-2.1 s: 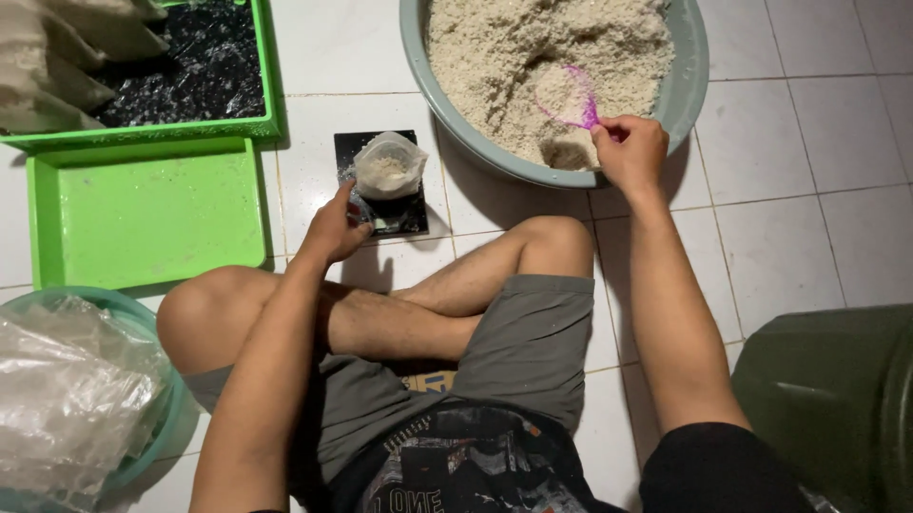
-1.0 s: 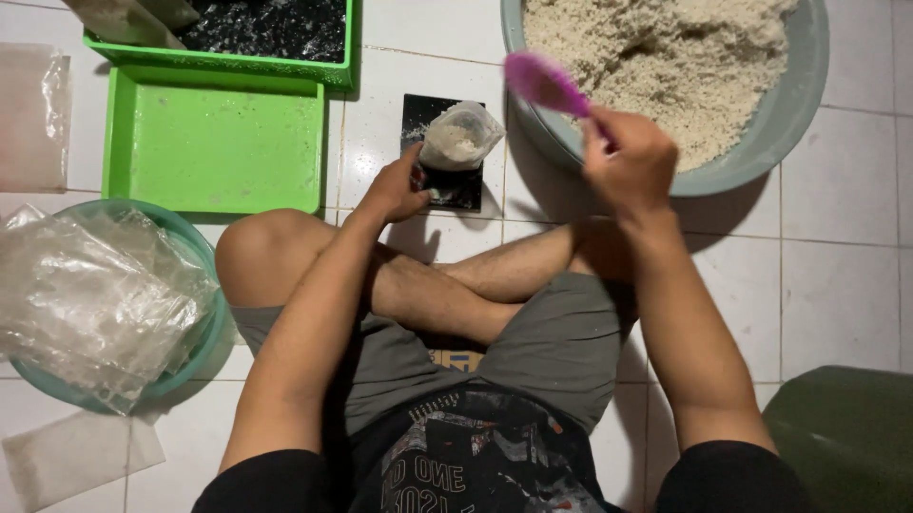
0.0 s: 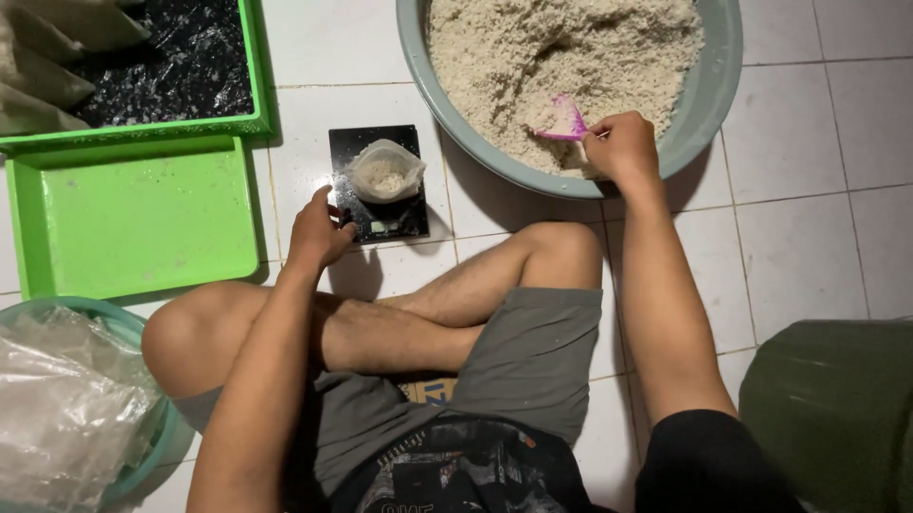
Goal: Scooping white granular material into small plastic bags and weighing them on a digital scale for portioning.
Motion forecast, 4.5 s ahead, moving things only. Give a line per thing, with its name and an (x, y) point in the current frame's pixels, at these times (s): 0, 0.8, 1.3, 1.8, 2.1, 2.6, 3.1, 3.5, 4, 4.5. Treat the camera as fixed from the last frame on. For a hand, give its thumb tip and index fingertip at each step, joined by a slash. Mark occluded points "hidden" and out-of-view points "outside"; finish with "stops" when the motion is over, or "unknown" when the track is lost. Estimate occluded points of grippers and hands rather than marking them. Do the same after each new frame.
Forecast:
magenta plastic scoop: (576, 131) (596, 138) (591, 124) (449, 139) (411, 157) (518, 97) (594, 103) (561, 108) (587, 113) (459, 142)
left hand: (353, 229)/(327, 191) (352, 232)/(334, 196) (365, 233)/(339, 189) (377, 230)/(351, 181) (377, 230)/(352, 180) (368, 228)/(348, 174) (371, 229)/(350, 195) (370, 228)/(346, 195) (371, 230)/(350, 189) (377, 231)/(354, 181)
right hand: (593, 141)/(591, 137) (619, 150)/(615, 144) (610, 143)/(612, 131) (478, 158)/(474, 145) (449, 164)/(445, 162) (546, 124)/(545, 111) (615, 121)/(616, 110) (581, 124)/(581, 116) (602, 132)/(604, 120) (486, 162)/(484, 149)

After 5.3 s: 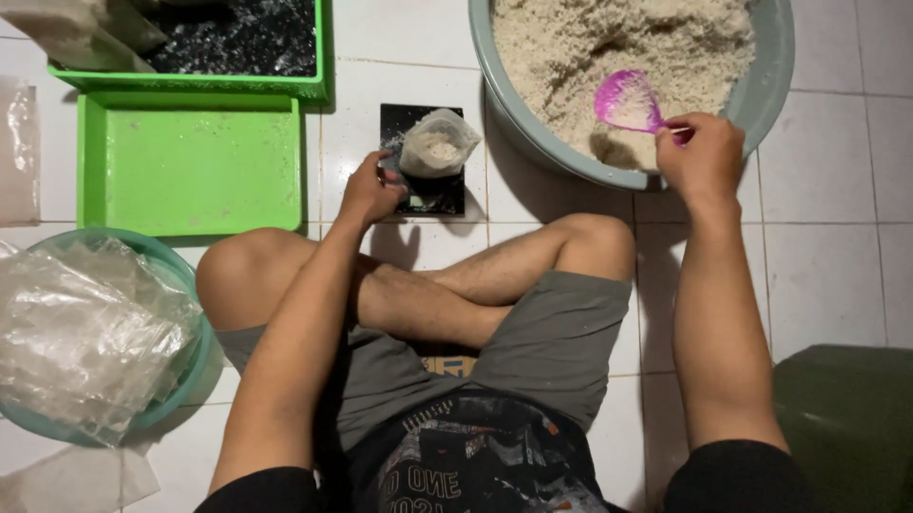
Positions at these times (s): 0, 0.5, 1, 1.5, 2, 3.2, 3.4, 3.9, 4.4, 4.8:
magenta plastic scoop: (643, 115) (604, 147) (643, 135) (634, 131) (521, 121) (622, 142) stops
small open plastic bag of white granules: (437, 144) (437, 144) (437, 144) (437, 144) (437, 144) (442, 148) (434, 136) (428, 126) stops
left hand: (403, 193)/(388, 157) (397, 187)/(370, 148) (393, 188)/(372, 151) (402, 193)/(393, 157) (412, 196)/(399, 155) (407, 155)/(407, 147) (405, 142)/(403, 139) (398, 140)/(399, 136) stops
right hand: (665, 135)/(667, 128) (630, 154)/(624, 153) (666, 155)/(664, 148) (655, 154)/(655, 144) (547, 142)/(544, 127) (474, 159)/(477, 143) (469, 141)/(470, 134) (460, 126)/(461, 126) (461, 141)/(468, 115) (459, 141)/(470, 132)

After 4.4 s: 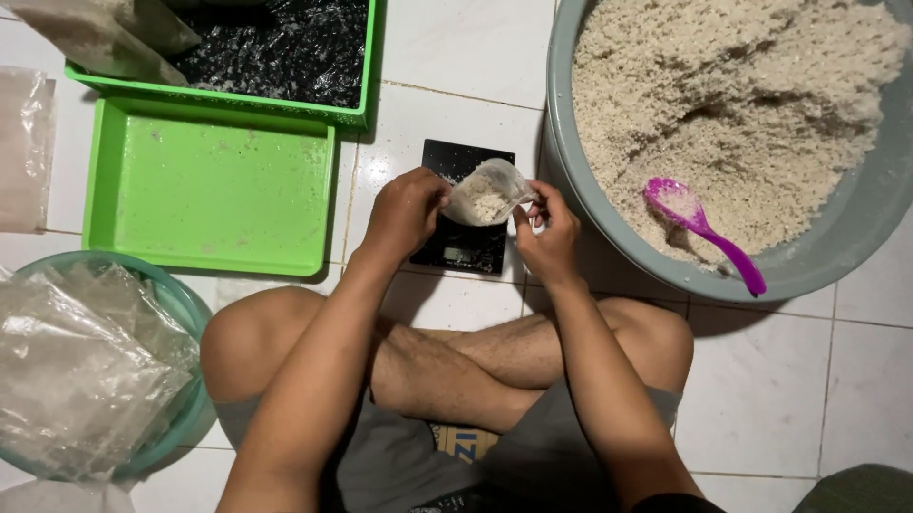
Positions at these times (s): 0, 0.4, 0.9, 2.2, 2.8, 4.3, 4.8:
magenta plastic scoop: (700, 227) (700, 227) (700, 227) (720, 170) (762, 189) (688, 186) (581, 160)
small open plastic bag of white granules: (486, 195) (483, 193) (485, 194) (497, 173) stops
left hand: (443, 202)/(445, 198) (440, 199)/(442, 196) (438, 201)/(440, 200) (449, 221)/(437, 202) (444, 230)/(432, 206) (457, 242)/(439, 180) (460, 249)/(441, 170)
right hand: (515, 208)/(529, 184) (512, 206)/(527, 201) (518, 211)/(530, 192) (729, 196)/(723, 191) (773, 210)/(773, 203) (705, 223)/(708, 209) (609, 190)/(609, 173)

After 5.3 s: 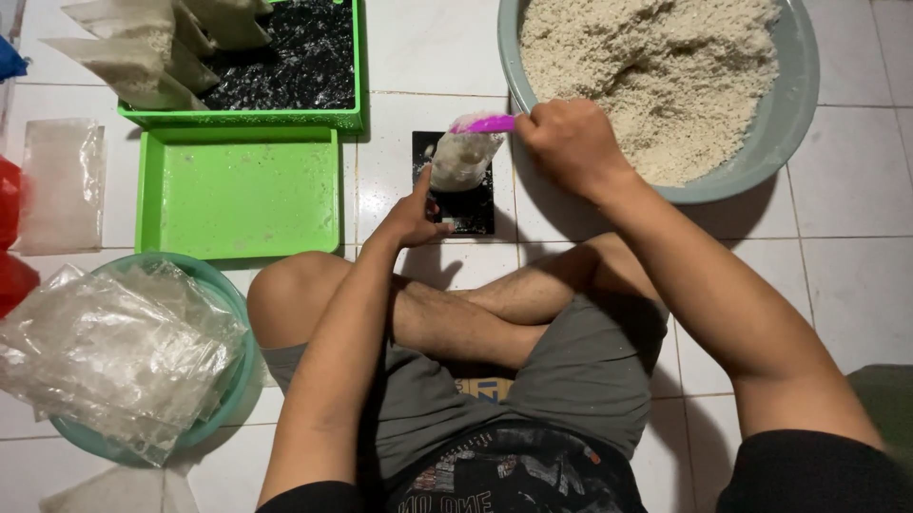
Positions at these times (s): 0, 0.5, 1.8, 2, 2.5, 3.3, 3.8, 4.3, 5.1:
magenta plastic scoop: (496, 124) (648, 83) (683, 125) (682, 126) (673, 139) (537, 124) (522, 121) (699, 115) (689, 124)
left hand: (451, 233)/(427, 164) (438, 236)/(426, 193) (441, 246)/(426, 220) (443, 242)/(429, 203) (451, 227)/(424, 185) (459, 221)/(434, 171) (458, 222)/(432, 173) (456, 239)/(437, 203) (453, 243)/(438, 209)
right hand: (531, 112)/(536, 117) (673, 111)/(677, 92) (704, 142)/(707, 137) (697, 144)/(701, 138) (692, 155)/(691, 147) (563, 140)/(560, 127) (553, 128)/(552, 128) (721, 134)/(723, 127) (705, 140)/(705, 136)

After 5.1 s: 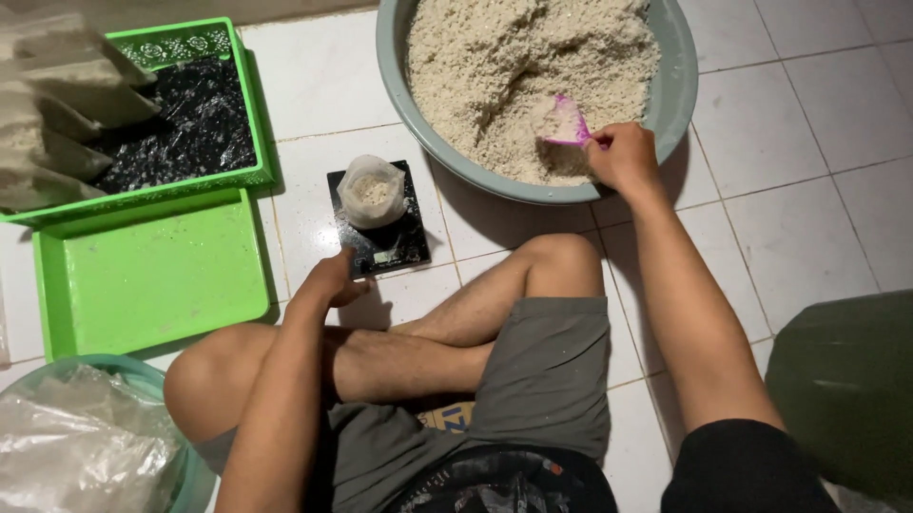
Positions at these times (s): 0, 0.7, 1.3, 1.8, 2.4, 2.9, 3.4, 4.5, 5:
magenta plastic scoop: (575, 131) (571, 132) (430, 148) (416, 150) (441, 147) (539, 146) (553, 141) (493, 138) (407, 156)
left hand: (369, 287)/(351, 254) (360, 289)/(349, 249) (362, 272)/(326, 228) (343, 246)/(313, 209) (348, 243)/(326, 209) (362, 282)/(362, 230) (390, 268)/(384, 306) (381, 275)/(345, 229) (383, 278)/(338, 215)
right hand: (592, 145)/(592, 140) (593, 148)/(596, 146) (465, 163)/(459, 150) (452, 159)/(446, 143) (472, 164)/(467, 148) (567, 161)/(567, 153) (578, 155)/(578, 149) (521, 154)/(515, 138) (443, 160)/(432, 150)

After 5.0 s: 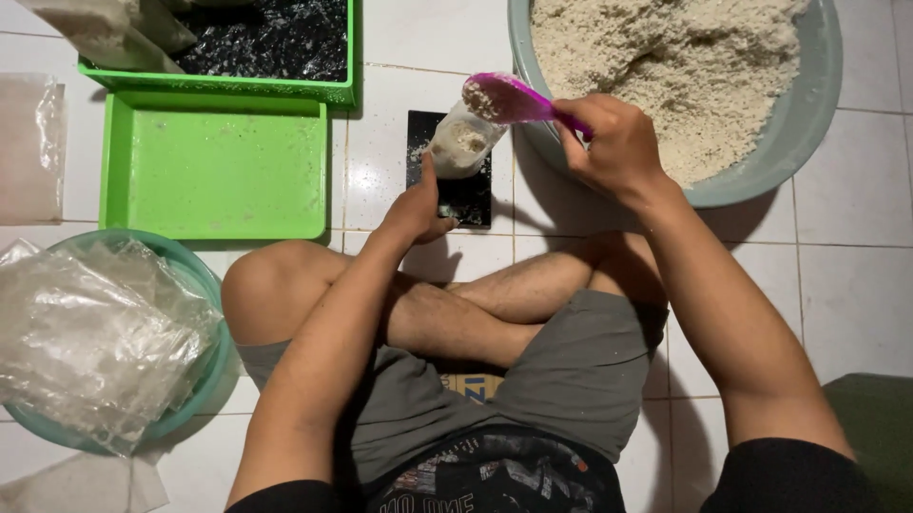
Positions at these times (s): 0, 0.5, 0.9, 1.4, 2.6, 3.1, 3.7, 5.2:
magenta plastic scoop: (531, 105) (533, 104) (582, 86) (656, 98) (565, 89) (657, 113) (633, 147) (633, 147)
left hand: (450, 227)/(421, 151) (453, 227)/(421, 152) (426, 216)/(389, 151) (429, 214)/(391, 154) (432, 214)/(399, 147) (418, 176)/(410, 153) (424, 150)/(421, 135) (426, 147)/(426, 139)
right hand: (562, 119)/(555, 105) (563, 119)/(557, 103) (605, 116)/(607, 95) (677, 128)/(676, 112) (592, 116)/(590, 97) (679, 145)/(681, 125) (496, 173)/(505, 137) (478, 136)/(460, 129)

